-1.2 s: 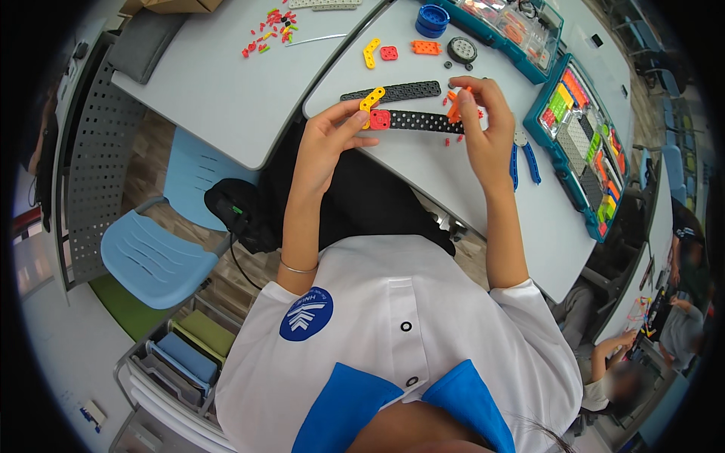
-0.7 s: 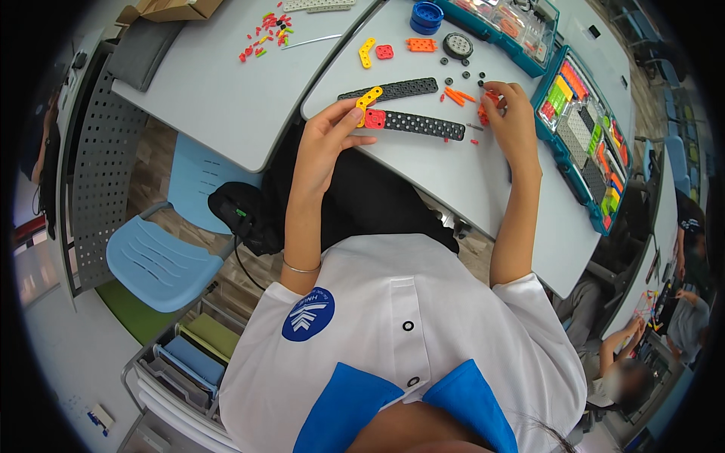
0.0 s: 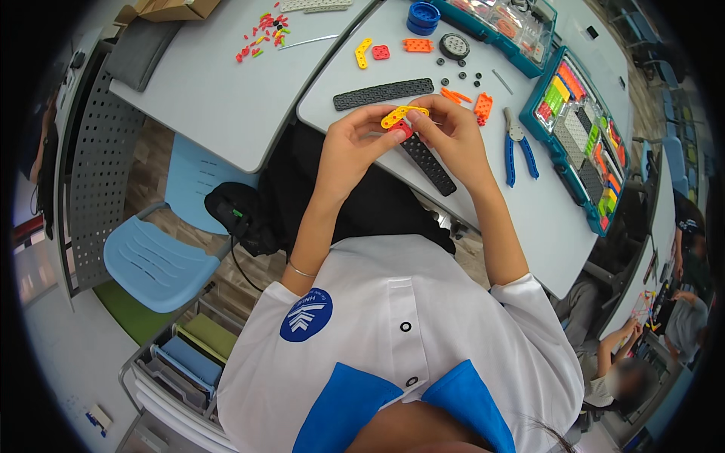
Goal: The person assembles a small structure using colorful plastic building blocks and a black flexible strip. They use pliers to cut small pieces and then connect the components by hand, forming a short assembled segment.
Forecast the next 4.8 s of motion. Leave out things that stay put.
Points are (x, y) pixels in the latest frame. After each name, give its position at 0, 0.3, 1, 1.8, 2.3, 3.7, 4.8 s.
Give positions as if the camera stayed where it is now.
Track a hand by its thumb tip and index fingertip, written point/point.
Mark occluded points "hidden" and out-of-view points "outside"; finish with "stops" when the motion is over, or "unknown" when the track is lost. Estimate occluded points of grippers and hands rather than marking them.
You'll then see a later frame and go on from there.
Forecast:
black perforated strip with red square block: (423, 156) (425, 164) (416, 156) (404, 159) (404, 138) (410, 117) (369, 106)
yellow angled connector: (402, 112) (416, 116) (442, 97) (426, 110) (439, 99) stops
blue-handled pliers: (517, 143) (517, 143) (517, 143) (517, 143) (517, 143) (461, 146) (477, 148)
left hand: (399, 128)/(398, 107) (414, 132)/(413, 110) (399, 121)/(398, 101) (369, 113)/(373, 106) (378, 109)/(366, 83) (426, 123)/(429, 94) (385, 100)/(383, 90)
right hand: (409, 116)/(405, 111) (410, 115)/(415, 125) (451, 90)/(437, 109) (429, 113)/(434, 101) (412, 127)/(415, 112) (450, 173)/(472, 139) (468, 171)/(491, 143)

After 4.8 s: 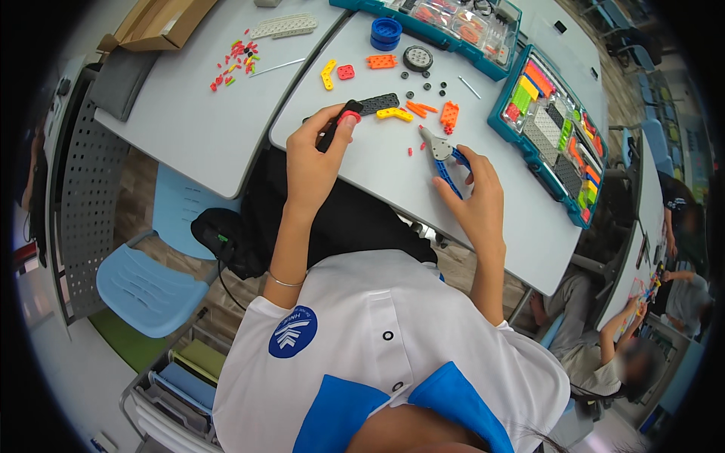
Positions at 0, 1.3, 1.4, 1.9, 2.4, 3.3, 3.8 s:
black perforated strip with red square block: (335, 127) (377, 121) (381, 123) (368, 135) (368, 125) (376, 122) (376, 122)
blue-handled pliers: (445, 157) (490, 158) (494, 156) (490, 149) stops
left hand: (350, 120)/(349, 110) (403, 129)/(390, 119) (406, 129)/(393, 119) (367, 114)/(364, 92) (368, 119)/(335, 97) (341, 169)/(323, 137) (374, 231)/(376, 231)
right hand: (439, 181)/(459, 151) (474, 177)/(498, 152) (479, 173)/(504, 152) (411, 235)/(420, 215) (417, 190)/(424, 176) (410, 196)/(419, 179) (399, 257)/(403, 253)

